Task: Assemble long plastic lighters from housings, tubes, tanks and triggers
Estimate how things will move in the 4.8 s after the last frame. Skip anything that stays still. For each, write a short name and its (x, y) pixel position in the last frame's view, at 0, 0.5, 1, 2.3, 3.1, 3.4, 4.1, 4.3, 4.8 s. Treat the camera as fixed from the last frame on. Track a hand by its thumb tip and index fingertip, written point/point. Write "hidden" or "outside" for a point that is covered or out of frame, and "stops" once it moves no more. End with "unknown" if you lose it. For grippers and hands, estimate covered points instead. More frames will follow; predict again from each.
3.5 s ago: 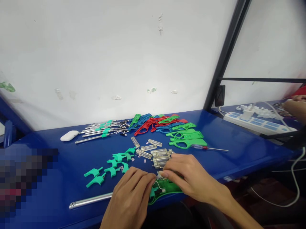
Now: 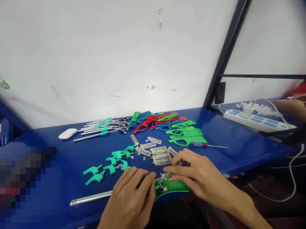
green lighter body with metal tube: (158, 189) (159, 190) (159, 190) (161, 188) (161, 188) (161, 187) (162, 186) (161, 185) (160, 178)
clear plastic fuel tank: (168, 175) (169, 175) (169, 176) (168, 180) (168, 182) (169, 181) (172, 180) (170, 178) (167, 171)
left hand: (150, 181)/(157, 176) (151, 181)/(159, 174) (151, 181)/(159, 175) (156, 185)/(160, 184) (154, 192)/(162, 184) (156, 194)/(163, 190) (156, 192)/(163, 190) (155, 190)/(164, 187) (155, 187)/(160, 179)
right hand: (171, 176)/(163, 173) (175, 173)/(164, 173) (178, 173)/(165, 174) (173, 181)/(162, 176) (177, 180)/(164, 181) (175, 182)/(165, 179) (192, 188)/(179, 182) (190, 186)/(177, 183) (185, 175)/(172, 171)

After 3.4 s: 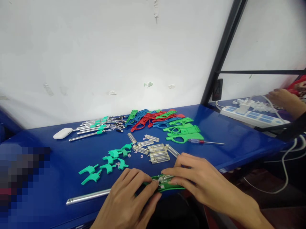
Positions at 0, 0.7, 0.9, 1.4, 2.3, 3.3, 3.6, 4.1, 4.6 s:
green lighter body with metal tube: (158, 185) (159, 184) (158, 183) (157, 176) (152, 178) stops
clear plastic fuel tank: (166, 178) (169, 177) (167, 175) (164, 168) (166, 168) (163, 170) (161, 170) (165, 168) (165, 168)
green housing cover half: (186, 137) (186, 137) (186, 137) (186, 137) (186, 137) (186, 137) (186, 137) (186, 137) (175, 136)
left hand: (153, 192)/(160, 187) (153, 190)/(160, 187) (152, 188)/(160, 184) (152, 185)/(157, 176) (142, 185)/(144, 172) (138, 184)/(145, 175) stops
right hand: (171, 179)/(162, 176) (188, 185)/(176, 179) (186, 183)/(174, 180) (182, 172)/(169, 169) (182, 167)/(173, 152) (167, 180)/(156, 171) (166, 181)/(162, 174) (185, 144)/(180, 141) (176, 136)/(177, 141)

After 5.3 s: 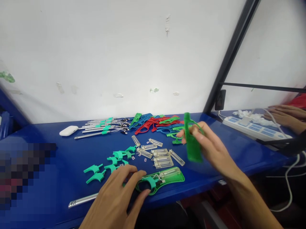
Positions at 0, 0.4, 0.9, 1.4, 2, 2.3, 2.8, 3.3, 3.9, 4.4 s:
green lighter body with metal tube: (155, 182) (150, 186) (149, 185) (151, 185) (151, 186) (150, 186) (150, 186) (150, 187) (150, 188) (148, 182)
green housing cover half: (192, 141) (151, 175) (151, 174) (153, 179) (154, 181) (154, 181) (154, 182) (155, 182) (155, 184) (154, 180)
left hand: (145, 186)/(147, 172) (136, 193)/(137, 166) (126, 175)/(131, 170) (129, 178)/(133, 180) (130, 182)/(134, 184) (129, 182)/(135, 183) (127, 182)/(134, 184) (127, 183)/(132, 194) (113, 196)/(124, 189) (121, 187)/(128, 174)
right hand: (194, 133)/(188, 137) (161, 186)/(161, 187) (165, 183)/(156, 160) (163, 187)/(154, 172) (163, 190)/(154, 176) (162, 190)/(154, 176) (161, 188)/(153, 175) (162, 185)/(154, 179) (162, 186)/(156, 178) (165, 185)/(155, 170)

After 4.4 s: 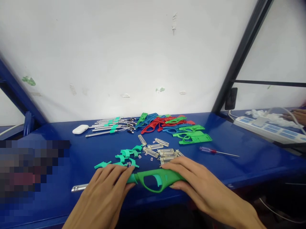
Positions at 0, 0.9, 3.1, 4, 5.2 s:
green lighter body with metal tube: (155, 181) (156, 185) (139, 191) (128, 193) (138, 185)
green housing cover half: (163, 178) (163, 183) (148, 190) (136, 193) (146, 183)
screwdriver with purple and red handle: (216, 152) (216, 152) (211, 147) (160, 169) (167, 169)
left hand: (129, 183)/(135, 171) (127, 186)/(141, 179) (127, 199)/(143, 179) (122, 192)/(133, 186) (130, 188)/(144, 177)
right hand: (172, 184)/(162, 169) (174, 191)/(163, 177) (209, 144)/(208, 146) (152, 171)/(153, 175) (160, 170)/(166, 178)

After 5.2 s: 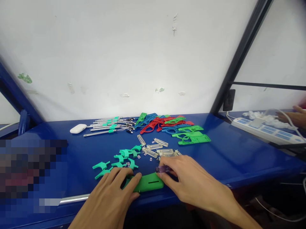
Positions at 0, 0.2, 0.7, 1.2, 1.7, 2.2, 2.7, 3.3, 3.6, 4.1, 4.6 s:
screwdriver with purple and red handle: (166, 169) (170, 167) (173, 155) (174, 156) (172, 154) (170, 159) (166, 160) (170, 161) (169, 161) (171, 159) (170, 162)
right hand: (160, 171)/(165, 179) (159, 168)/(165, 173) (173, 146)/(170, 151) (174, 146)/(171, 152) (168, 151)/(167, 147) (161, 161)/(163, 140) (166, 160)/(158, 149) (172, 157)/(163, 151) (173, 156)/(162, 145) (172, 159)/(165, 148) (174, 158)/(159, 145)

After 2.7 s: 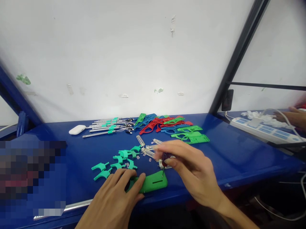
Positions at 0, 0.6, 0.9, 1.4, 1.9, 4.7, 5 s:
green lighter body with metal tube: (141, 184) (141, 185) (141, 185) (141, 184) (141, 184) (242, 127) (234, 139)
green housing cover half: (149, 183) (149, 183) (149, 183) (149, 183) (149, 183) (249, 132) (240, 142)
screwdriver with purple and red handle: (164, 160) (168, 162) (168, 162) (170, 159) (169, 162) (197, 151) (197, 151)
left hand: (132, 190)/(146, 176) (132, 191)/(146, 176) (133, 191)/(146, 176) (132, 191)/(147, 176) (132, 191)/(146, 177) (107, 167)/(113, 156) (110, 157)/(116, 153)
right hand: (164, 160)/(156, 149) (170, 157)/(161, 152) (171, 156)/(160, 146) (170, 160)/(162, 149) (172, 158)/(157, 146) (256, 133)/(247, 139) (240, 141)/(243, 147)

